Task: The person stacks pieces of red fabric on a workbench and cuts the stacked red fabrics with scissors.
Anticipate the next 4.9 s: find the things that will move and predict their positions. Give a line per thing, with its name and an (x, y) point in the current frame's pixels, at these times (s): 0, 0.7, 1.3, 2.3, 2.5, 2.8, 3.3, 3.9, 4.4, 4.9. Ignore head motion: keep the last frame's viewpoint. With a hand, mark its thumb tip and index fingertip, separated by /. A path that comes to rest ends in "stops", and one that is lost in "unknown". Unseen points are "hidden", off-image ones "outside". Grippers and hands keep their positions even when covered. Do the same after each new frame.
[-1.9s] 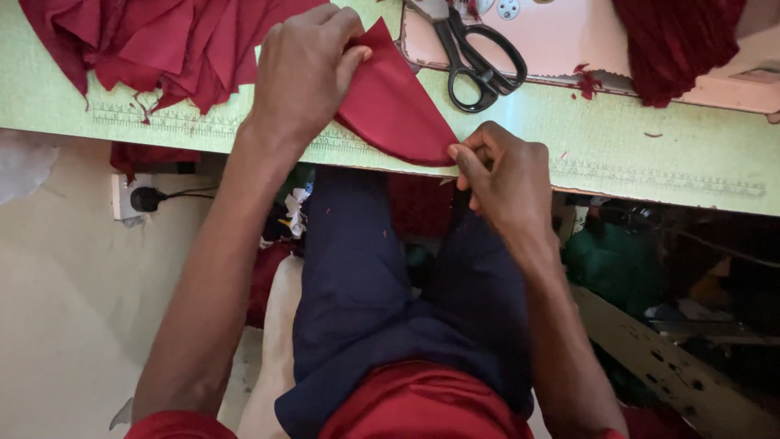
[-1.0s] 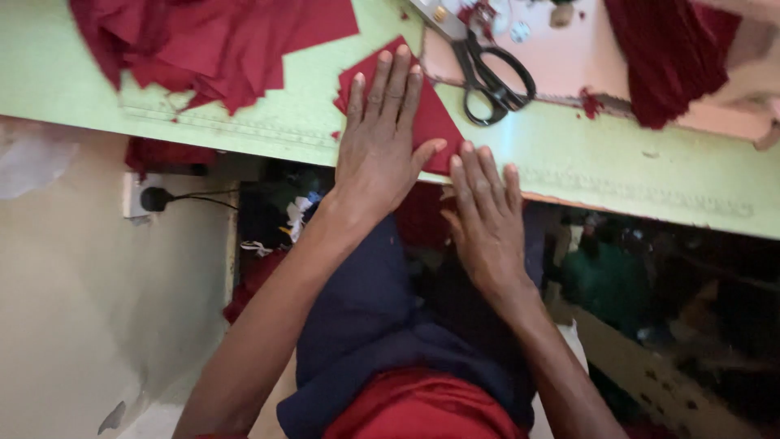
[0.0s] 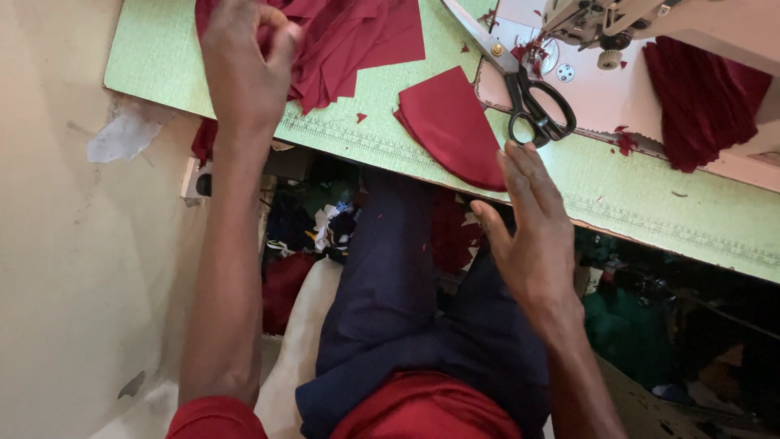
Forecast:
red fabric piece: (286, 37) (300, 22) (467, 211) (489, 195) (485, 201) (488, 161) (482, 123) (467, 117) stops
left hand: (296, 29)/(278, 29) (289, 4)/(290, 24) (442, 207)/(446, 181) (462, 150)/(460, 149) (459, 157)/(463, 153) (459, 129)/(458, 120) (447, 91)/(430, 85) (486, 164)/(469, 90) (381, 73)/(392, 33) (327, 5)/(329, 28)
right hand: (477, 207)/(500, 154) (469, 225)/(484, 177) (464, 185)/(461, 209) (466, 250)/(464, 247) (480, 272)/(486, 290) (501, 230)/(497, 232) (506, 176)/(510, 197) (518, 177)/(528, 169) (489, 223)/(503, 173) (495, 213)/(519, 169)

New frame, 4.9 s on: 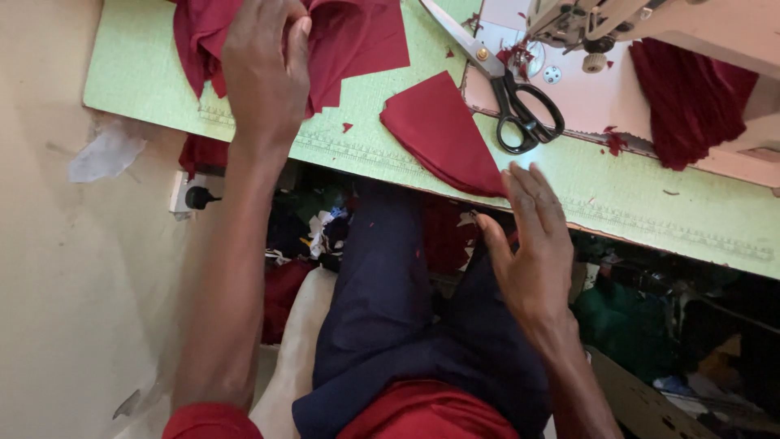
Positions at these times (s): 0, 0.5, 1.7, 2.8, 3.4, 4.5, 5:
red fabric piece: (319, 43) (402, 206) (450, 187) (455, 127) (456, 115) (438, 105) (438, 105)
left hand: (301, 15)/(304, 38) (435, 272)/(427, 267) (429, 152)/(432, 154) (440, 81)/(428, 81) (441, 80)/(431, 57) outside outside
right hand: (480, 218)/(502, 173) (399, 218)/(393, 205) (463, 247)/(473, 261) (491, 179)/(491, 193) (483, 164)/(498, 184) (463, 211)/(475, 162) (436, 176)/(445, 143)

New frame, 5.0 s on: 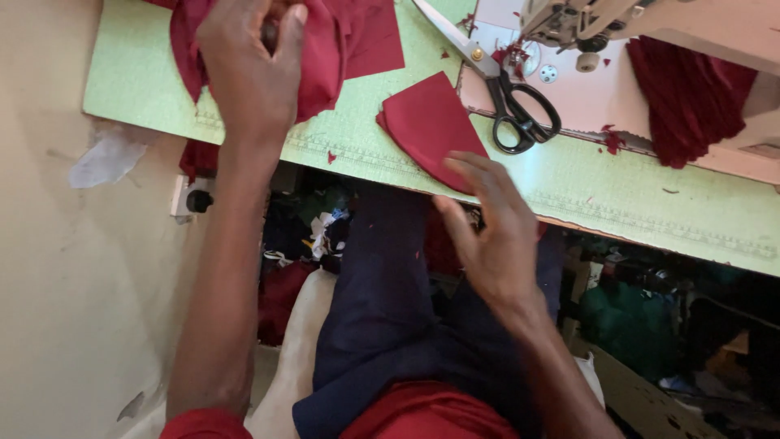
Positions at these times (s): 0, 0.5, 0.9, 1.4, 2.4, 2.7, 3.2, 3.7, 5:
red fabric piece: (312, 59) (370, 81) (369, 104) (369, 104) (369, 104) (369, 104) (369, 104) (369, 104) (332, 94)
red fabric piece: hidden hidden hidden (334, 22) (458, 219) (448, 132) (444, 129) (453, 129) (424, 118)
left hand: outside (372, 94)/(375, 70) (353, 37)/(351, 42) (338, 30)/(332, 38) (445, 176)/(444, 172) (432, 89)/(427, 82) (431, 92)/(415, 78) (459, 161)/(451, 116) (338, 119)/(326, 120)
right hand: (440, 195)/(449, 162) (439, 209)/(435, 186) (431, 222)/(425, 202) (433, 203)/(425, 185) (462, 242)/(468, 225) (499, 194)/(492, 210) (492, 175)/(496, 194) (485, 180)/(496, 189) (456, 214)/(474, 166)

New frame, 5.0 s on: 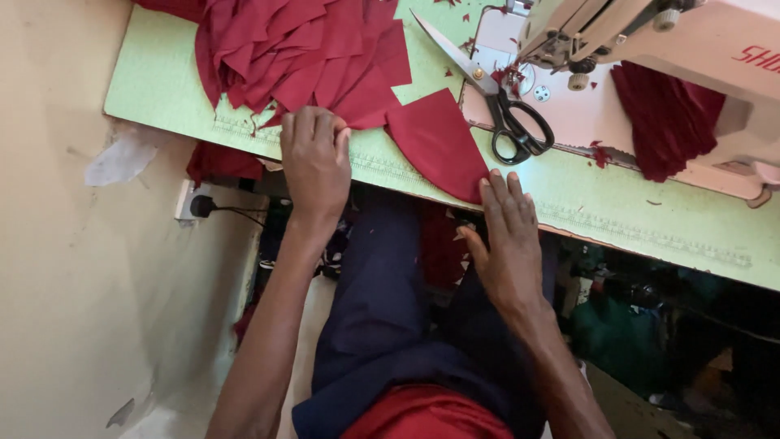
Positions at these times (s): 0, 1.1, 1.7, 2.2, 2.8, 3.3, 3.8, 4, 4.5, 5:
red fabric piece: (353, 107) (453, 205) (451, 145) (452, 138) (444, 129) (448, 131) (431, 139) stops
red fabric piece: hidden hidden hidden hidden hidden hidden hidden hidden (299, 62) (390, 155)
left hand: (351, 132)/(341, 132) (443, 182)/(442, 170) (440, 121)/(434, 99) (431, 150)/(437, 151) (426, 171)/(426, 166) (435, 171)/(428, 164) (439, 147)/(431, 94) (368, 110)/(376, 76) (315, 44)/(303, 58) (393, 117)/(393, 133)
right hand: (460, 223)/(479, 179) (458, 257)/(461, 253) (488, 193)/(489, 207) (489, 186)/(503, 187) (455, 185)/(459, 184) (467, 202)/(462, 189) (461, 229)/(466, 189) (458, 228)/(464, 186) (441, 192)/(452, 154) (397, 160)/(405, 132)

